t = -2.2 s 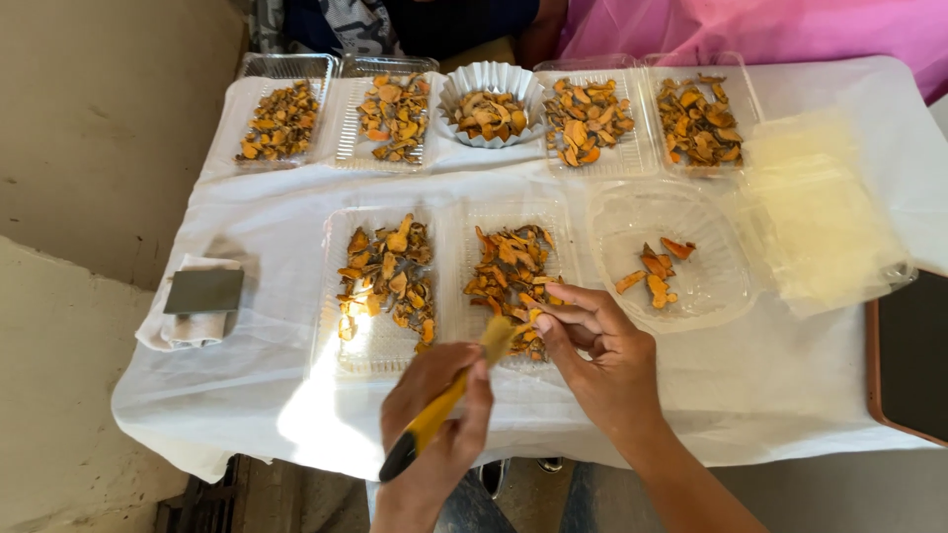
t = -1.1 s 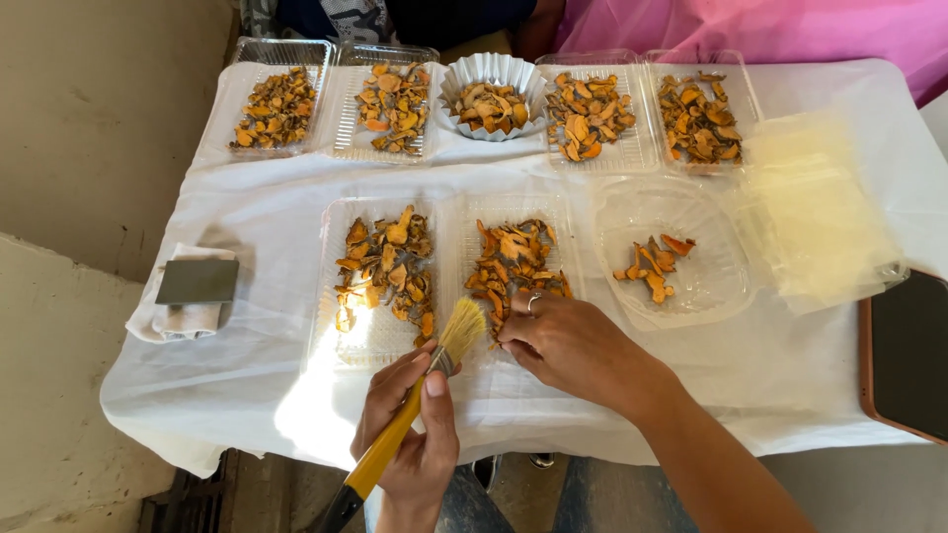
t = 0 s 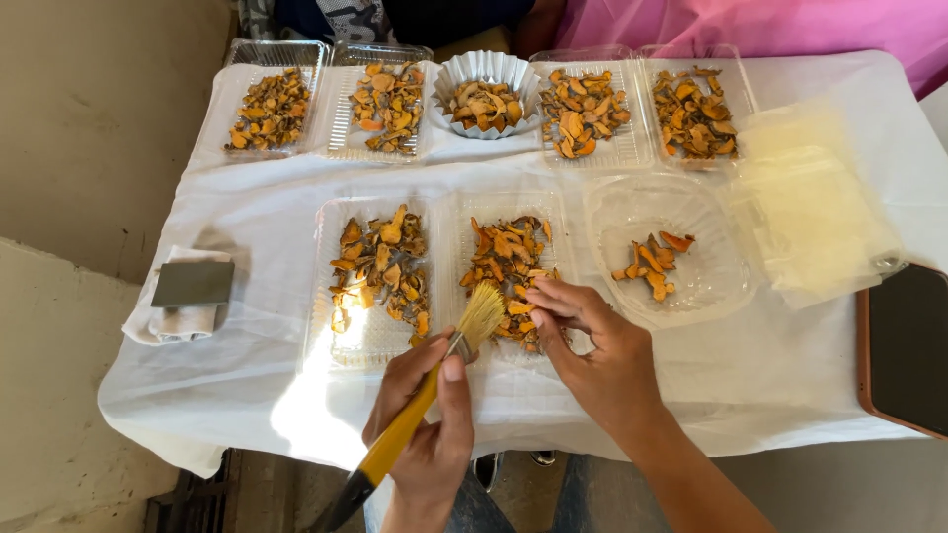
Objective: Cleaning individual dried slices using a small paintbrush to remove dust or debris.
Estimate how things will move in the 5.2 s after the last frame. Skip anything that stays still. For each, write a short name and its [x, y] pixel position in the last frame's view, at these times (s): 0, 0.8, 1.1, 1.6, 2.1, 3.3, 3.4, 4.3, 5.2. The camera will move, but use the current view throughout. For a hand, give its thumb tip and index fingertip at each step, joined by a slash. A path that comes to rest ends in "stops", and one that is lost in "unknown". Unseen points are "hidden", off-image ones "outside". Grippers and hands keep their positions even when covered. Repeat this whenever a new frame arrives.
yellow paintbrush with black tip: [415, 407] [454, 403] [421, 401] [403, 404] [428, 416] [434, 380] [420, 383] [441, 396] [435, 411]
dried orange slice: [523, 293] [542, 312] [665, 257] hidden hidden hidden hidden hidden hidden
pale round dried slice: hidden hidden hidden hidden [517, 310] [523, 308] [521, 312] [523, 292] [663, 246]
left hand: [453, 366]/[443, 344] [487, 358]/[476, 344] [452, 357]/[439, 341] [433, 363]/[420, 346] [460, 378]/[449, 357] [474, 347]/[461, 330] [454, 342]/[444, 329] [472, 353]/[461, 339] [466, 373]/[459, 360]
right hand: [533, 322]/[538, 284] [554, 329]/[567, 285] [679, 261]/[672, 245] [522, 316]/[525, 306] [525, 319]/[519, 309] [529, 330]/[542, 318] [529, 330]/[542, 319] [531, 315]/[546, 277] [682, 259]/[688, 240]

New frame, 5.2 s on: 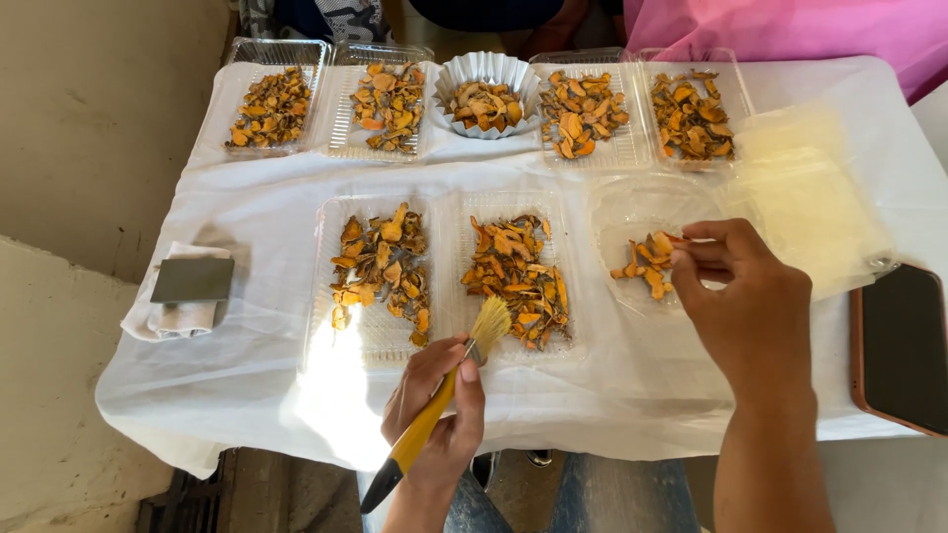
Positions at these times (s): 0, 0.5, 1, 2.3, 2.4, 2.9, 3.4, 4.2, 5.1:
yellow paintbrush with black tip: [437, 406] [427, 405] [440, 407] [430, 403] [432, 414] [461, 395] [447, 394] [435, 388] [448, 414]
dried orange slice: hidden hidden [519, 313] [521, 310] [531, 302] [524, 297] [606, 259] hidden hidden
left hand: [469, 368]/[461, 355] [456, 368]/[447, 352] [468, 374]/[459, 353] [466, 369]/[455, 345] [469, 376]/[455, 352] [496, 361]/[488, 342] [485, 357]/[475, 342] [465, 355]/[455, 334] [481, 377]/[470, 355]
right hand: [681, 257]/[686, 239] [535, 319]/[535, 315] [522, 328]/[520, 319] [532, 322]/[529, 309] [537, 319]/[544, 292] [535, 319]/[540, 287] [631, 274]/[617, 252] [540, 306]/[541, 303] [537, 306]/[535, 296]

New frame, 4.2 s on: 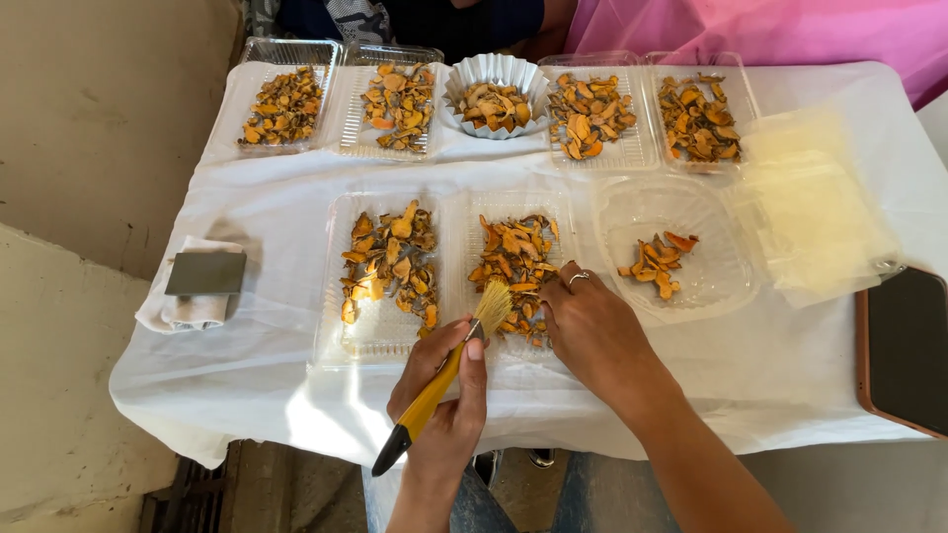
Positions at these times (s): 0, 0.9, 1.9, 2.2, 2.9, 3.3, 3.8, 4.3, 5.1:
yellow paintbrush with black tip: [444, 381] [458, 405] [492, 391] [495, 383] [498, 356] [443, 390] [454, 368] [437, 367] [434, 371]
small dried slice: hidden [540, 298] [546, 298] [545, 292] [548, 283] [543, 283] [542, 302] [673, 255] hidden
left hand: [474, 349]/[465, 328] [491, 370]/[481, 349] [524, 358]/[519, 340] [528, 353]/[523, 333] [518, 344]/[514, 329] [481, 354]/[473, 338] [497, 345]/[489, 319] [472, 339]/[463, 318] [468, 347]/[457, 324]
right hand: [547, 304]/[548, 302] [545, 303]/[542, 293] [547, 302]/[544, 294] [550, 298]/[547, 291] [556, 292]/[553, 286] [549, 305]/[553, 295] [541, 323]/[554, 291] [689, 274]/[675, 257] [534, 320]/[527, 312]

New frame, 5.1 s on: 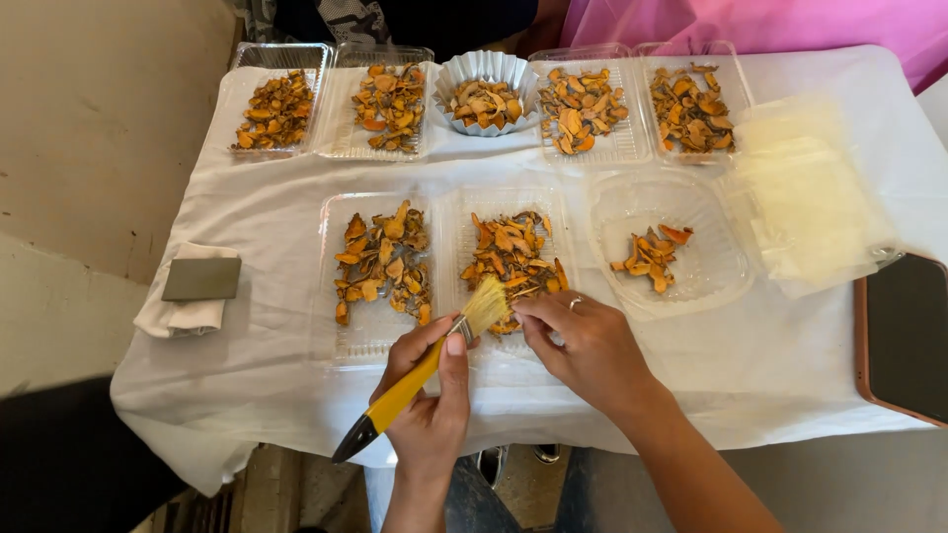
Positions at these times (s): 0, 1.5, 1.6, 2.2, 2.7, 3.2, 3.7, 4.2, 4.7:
yellow paintbrush with black tip: [424, 370] [474, 383] [461, 379] [420, 401] [466, 391] [470, 363] [447, 367] [444, 374] [471, 386]
small dried slice: hidden [538, 280] [547, 282] [522, 300] [529, 286] [537, 286] [670, 234] hidden hidden
left hand: [457, 345]/[446, 322] [507, 359]/[507, 340] [493, 354]/[493, 338] [451, 369]/[446, 347] [497, 355]/[494, 339] [504, 346]/[504, 331] [480, 341]/[475, 321] [474, 346]/[472, 327] [504, 352]/[495, 334]
right hand: [525, 316]/[518, 308] [544, 293]/[545, 261] [550, 286]/[546, 265] [526, 306]/[523, 298] [536, 302]/[533, 280] [543, 301]/[540, 276] [672, 243]/[686, 237] [570, 304]/[560, 292] [531, 300]/[526, 293]

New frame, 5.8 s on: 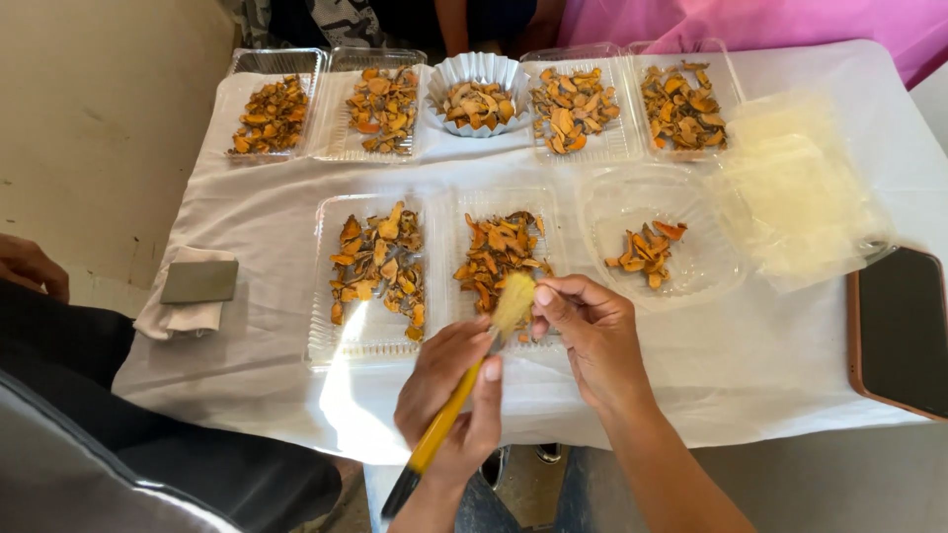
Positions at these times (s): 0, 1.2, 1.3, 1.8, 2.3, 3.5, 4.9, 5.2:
yellow paintbrush with black tip: [459, 397] [445, 392] [459, 397] [441, 388] [420, 397] [453, 381] [419, 379] [452, 366]
dried orange slice: [535, 286] [522, 292] [526, 293] [663, 232] hidden hidden hidden hidden
long thin dried slice: hidden hidden hidden hidden hidden [520, 284] [525, 313] [541, 319]
left hand: [495, 362]/[489, 343] [476, 358]/[471, 341] [494, 364]/[488, 348] [471, 356]/[466, 339] [449, 362]/[441, 342] [478, 354]/[475, 338] [453, 346]/[446, 326] [489, 337]/[487, 326]
right hand: [542, 300]/[538, 288] [530, 303]/[542, 272] [527, 306]/[536, 271] [677, 251]/[674, 242] [562, 334]/[539, 328] [534, 288]/[526, 279] [537, 336]/[530, 315] [548, 340]/[541, 312]

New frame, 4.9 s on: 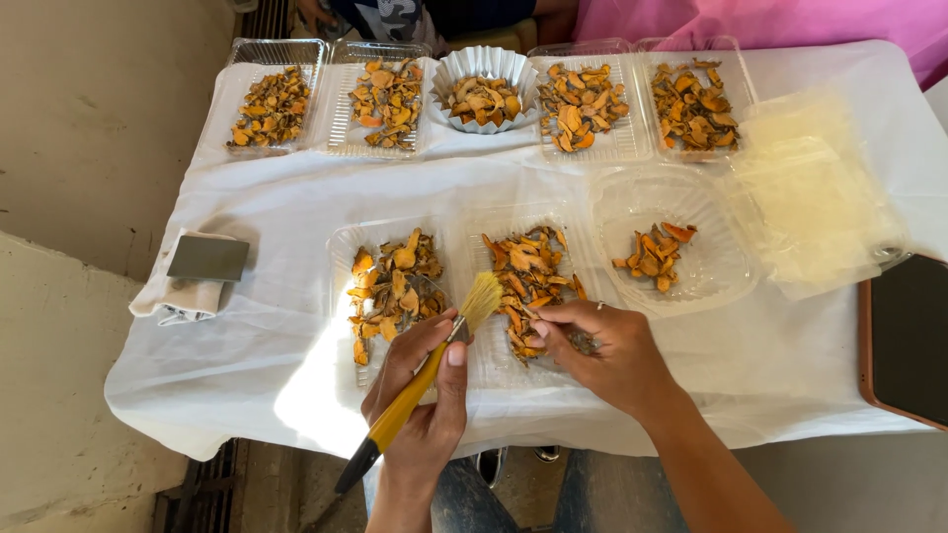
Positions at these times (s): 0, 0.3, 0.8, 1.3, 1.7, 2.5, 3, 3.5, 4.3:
yellow paintbrush with black tip: [421, 382] [455, 369] [467, 383] [455, 396] [474, 382] [484, 416] [468, 384] [446, 394] [422, 401]
long thin dried slice: [530, 314] [546, 320] [553, 330] [559, 323] [559, 319] [570, 327] [557, 317] [614, 282] [641, 255]
left hand: [457, 349]/[449, 328] [494, 340]/[491, 328] [515, 360]/[511, 334] [499, 360]/[493, 342] [505, 347]/[499, 332] [526, 380]/[522, 360] [503, 350]/[494, 336] [485, 357]/[474, 338] [458, 364]/[451, 346]
right hand: [542, 338]/[535, 316] [553, 342]/[546, 313] [556, 343]/[551, 333] [569, 339]/[562, 327] [571, 339]/[559, 312] [571, 337]/[576, 327] [574, 330]/[585, 310] [630, 296]/[642, 273] [652, 260]/[667, 271]

